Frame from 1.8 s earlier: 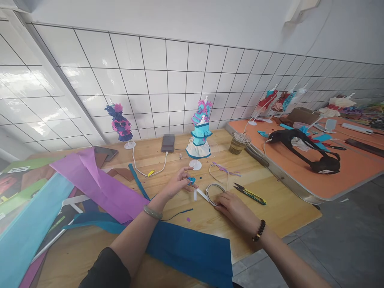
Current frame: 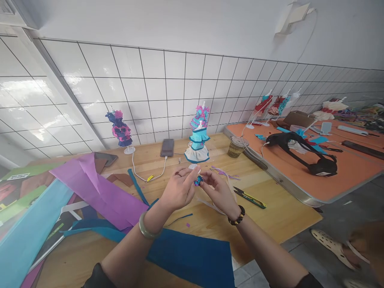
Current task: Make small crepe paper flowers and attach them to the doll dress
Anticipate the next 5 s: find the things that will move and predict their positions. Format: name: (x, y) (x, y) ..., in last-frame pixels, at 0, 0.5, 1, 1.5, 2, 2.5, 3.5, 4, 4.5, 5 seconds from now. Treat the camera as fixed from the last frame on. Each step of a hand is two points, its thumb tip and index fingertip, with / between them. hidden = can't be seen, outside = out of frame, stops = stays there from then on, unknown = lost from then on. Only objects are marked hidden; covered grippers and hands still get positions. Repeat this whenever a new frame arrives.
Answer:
small blue and pink crepe paper flower: (197, 181) (197, 182) (200, 180) (198, 180) (198, 182) (199, 180) (196, 180) (197, 176) (209, 134) (200, 131)
left hand: (193, 185)/(200, 166) (191, 177)/(190, 158) (195, 177)/(189, 160) (197, 181)/(190, 162) (197, 182)/(194, 166) (197, 181)/(194, 167) (199, 182)/(197, 170) (195, 171)/(189, 162) (199, 137)/(188, 124) (202, 136)/(195, 122)
right hand: (200, 182)/(199, 175) (201, 183)/(199, 176) (204, 184)/(204, 176) (203, 181)/(201, 174) (202, 185)/(200, 174) (201, 186)/(200, 174) (200, 182)/(198, 173) (201, 177)/(197, 169) (215, 135)/(212, 131) (206, 132)/(203, 128)

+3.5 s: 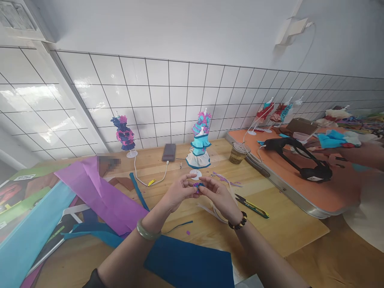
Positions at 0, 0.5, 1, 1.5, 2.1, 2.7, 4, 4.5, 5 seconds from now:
small blue and pink crepe paper flower: (197, 186) (198, 182) (211, 141) (202, 137) stops
left hand: (200, 189)/(198, 176) (197, 177)/(191, 168) (200, 144)/(191, 130) (203, 142)/(197, 129) (203, 142)/(197, 129) (201, 142)/(200, 131) stops
right hand: (201, 188)/(199, 179) (202, 184)/(199, 176) (217, 142)/(214, 138) (208, 139)/(205, 134) (208, 138)/(206, 131) stops

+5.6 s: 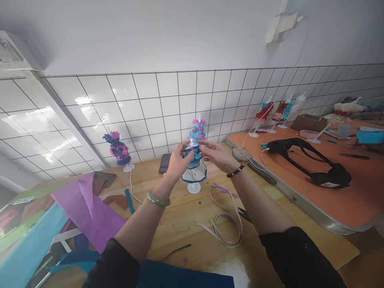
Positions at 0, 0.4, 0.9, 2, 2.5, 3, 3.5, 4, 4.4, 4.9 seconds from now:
right hand: (201, 149)/(197, 143) (198, 150)/(197, 143) (200, 150)/(200, 148) (201, 154)/(197, 145) (202, 154)/(197, 145) (201, 154)/(196, 145) (202, 155)/(197, 145) (201, 155)/(195, 151) stops

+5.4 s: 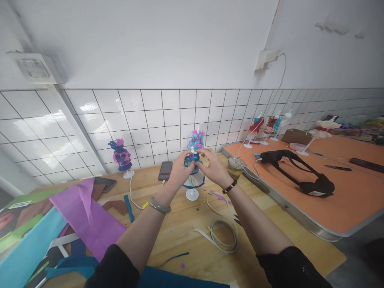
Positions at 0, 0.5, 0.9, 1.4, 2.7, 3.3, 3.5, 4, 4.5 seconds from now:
left hand: (193, 162)/(194, 155) (195, 164)/(192, 154) (194, 165)/(191, 154) (194, 165)/(191, 155) (194, 161)/(190, 151) (194, 159)/(190, 150) (194, 159)/(189, 149) (195, 159)/(185, 146) (187, 152)/(185, 147)

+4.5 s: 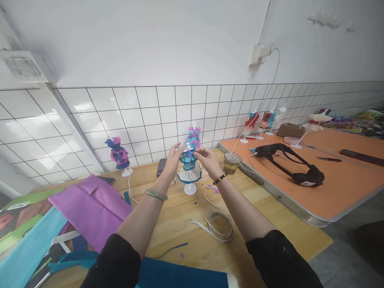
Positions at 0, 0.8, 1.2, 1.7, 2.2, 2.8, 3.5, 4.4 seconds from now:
blue and white tiered doll dress on stand: (190, 167) (189, 167) (188, 168) (188, 168) (190, 166) (182, 165) (169, 183) (164, 185)
left hand: (183, 148)/(182, 143) (189, 148)/(192, 150) (178, 152)/(178, 151) (190, 151)/(187, 141) (190, 147)/(188, 141) (180, 142)/(181, 144) (169, 154)/(173, 155) (166, 158)/(170, 158)
right hand: (194, 153)/(194, 152) (194, 153)/(194, 152) (193, 154)/(194, 153) (194, 154)/(193, 154) (202, 155)/(200, 151) (225, 192)/(224, 188) (248, 234)/(244, 228) (243, 238)/(240, 231)

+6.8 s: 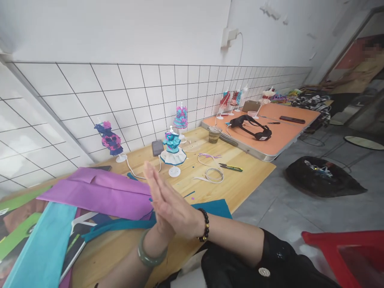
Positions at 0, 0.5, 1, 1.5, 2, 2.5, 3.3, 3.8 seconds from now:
blue and white tiered doll dress on stand: (173, 150) (173, 150) (173, 150) (173, 150) (174, 150) (188, 135) (180, 132) (174, 129)

